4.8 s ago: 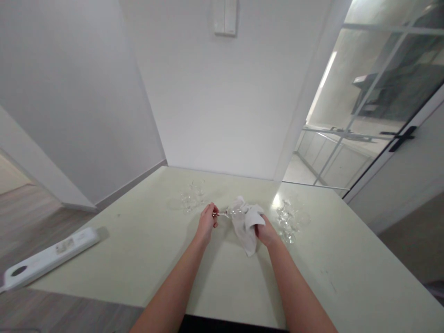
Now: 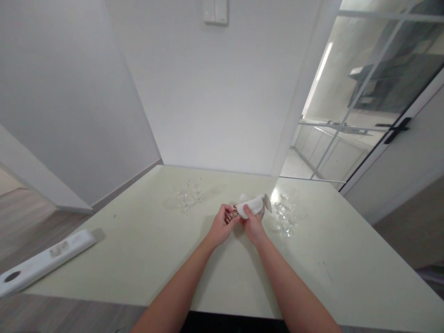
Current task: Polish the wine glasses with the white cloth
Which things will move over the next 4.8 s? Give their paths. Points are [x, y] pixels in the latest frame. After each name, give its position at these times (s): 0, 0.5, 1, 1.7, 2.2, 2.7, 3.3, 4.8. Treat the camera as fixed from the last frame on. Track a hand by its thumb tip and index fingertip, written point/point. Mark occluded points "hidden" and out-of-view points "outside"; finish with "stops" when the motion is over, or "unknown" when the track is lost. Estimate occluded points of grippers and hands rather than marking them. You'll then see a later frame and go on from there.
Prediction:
white cloth: [253, 206] [250, 208] [243, 210] [244, 205] [258, 209] [242, 223] [235, 223] [233, 248]
clear wine glass: [241, 207] [241, 205] [231, 200] [217, 197] [246, 214] [239, 205] [232, 210] [230, 213]
left hand: [238, 217]/[233, 214] [242, 223]/[244, 215] [233, 213]/[235, 212] [222, 205]/[223, 207] [246, 235]/[244, 229] [238, 215]/[238, 210] [231, 209]/[223, 201] [229, 212]/[230, 205]
right hand: [245, 205]/[242, 203] [237, 212]/[236, 207] [244, 208]/[239, 207] [242, 212]/[239, 211] [268, 203]/[255, 204] [237, 214]/[232, 213] [229, 221]/[227, 214] [230, 232]/[226, 227]

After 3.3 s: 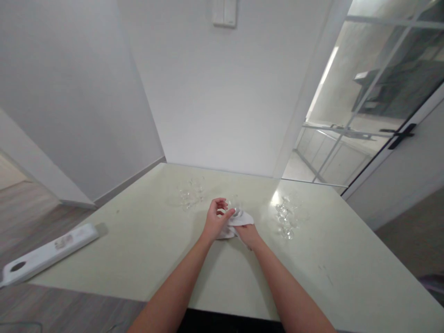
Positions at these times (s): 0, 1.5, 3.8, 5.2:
white cloth: [237, 223] [234, 248] [244, 220] hidden
clear wine glass: [234, 210] [232, 213] [238, 215] [271, 195]
left hand: [232, 209]/[225, 201] [231, 212]/[232, 205] [244, 224]/[240, 202] [280, 197]/[268, 185]
right hand: [231, 221]/[228, 214] [231, 232]/[227, 227] [238, 217]/[237, 209] unknown

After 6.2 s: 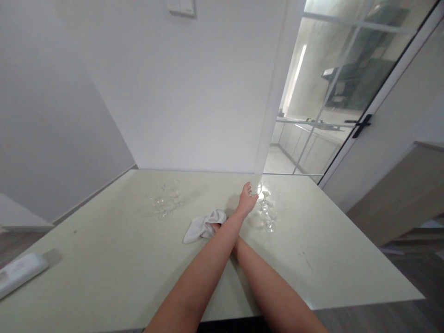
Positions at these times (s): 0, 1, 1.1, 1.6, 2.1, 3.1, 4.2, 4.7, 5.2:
white cloth: [203, 226] hidden hidden [228, 216] [226, 218] [223, 222] [219, 214] [220, 212] [223, 214]
clear wine glass: [175, 193] [175, 193] [175, 193] [175, 193] [180, 198] [215, 214] stops
left hand: [258, 197]/[250, 182] [255, 196]/[248, 182] [250, 198]/[244, 183] [189, 203]/[174, 204] [193, 196]/[183, 193] [208, 205]/[212, 207] [201, 199]/[205, 204] [206, 199]/[207, 207] [205, 200]/[206, 208]

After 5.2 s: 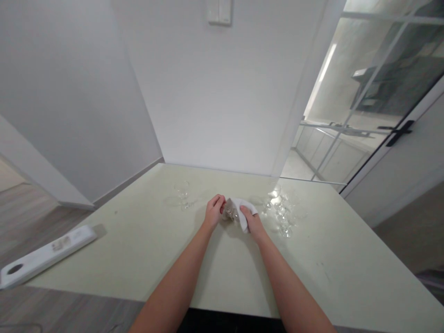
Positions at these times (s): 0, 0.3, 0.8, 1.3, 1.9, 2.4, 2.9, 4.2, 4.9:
right hand: [242, 206]/[239, 208] [240, 208]/[233, 209] [236, 212]/[236, 205] [235, 213]/[238, 204] [241, 208]/[241, 203] [248, 203]/[243, 203] [236, 214]/[244, 201] stops

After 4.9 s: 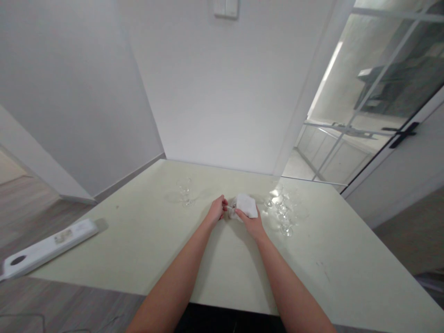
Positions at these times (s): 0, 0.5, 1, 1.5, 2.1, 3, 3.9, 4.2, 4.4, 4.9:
white cloth: [245, 205] [245, 205] [244, 219] [244, 205] [243, 206] hidden [251, 208] [247, 209] [243, 212] [243, 213]
left hand: [223, 196]/[227, 204] [223, 196]/[227, 204] [230, 199]/[232, 201] [224, 195]/[227, 202] [222, 191]/[226, 205] [221, 193]/[226, 203] [215, 192]/[218, 200] [215, 192]/[218, 199] [216, 190]/[218, 199] [227, 194]/[228, 204]
right hand: [237, 210]/[244, 200] [237, 211]/[244, 200] [247, 202]/[244, 202] [238, 211]/[241, 202] [236, 213]/[242, 200] unknown

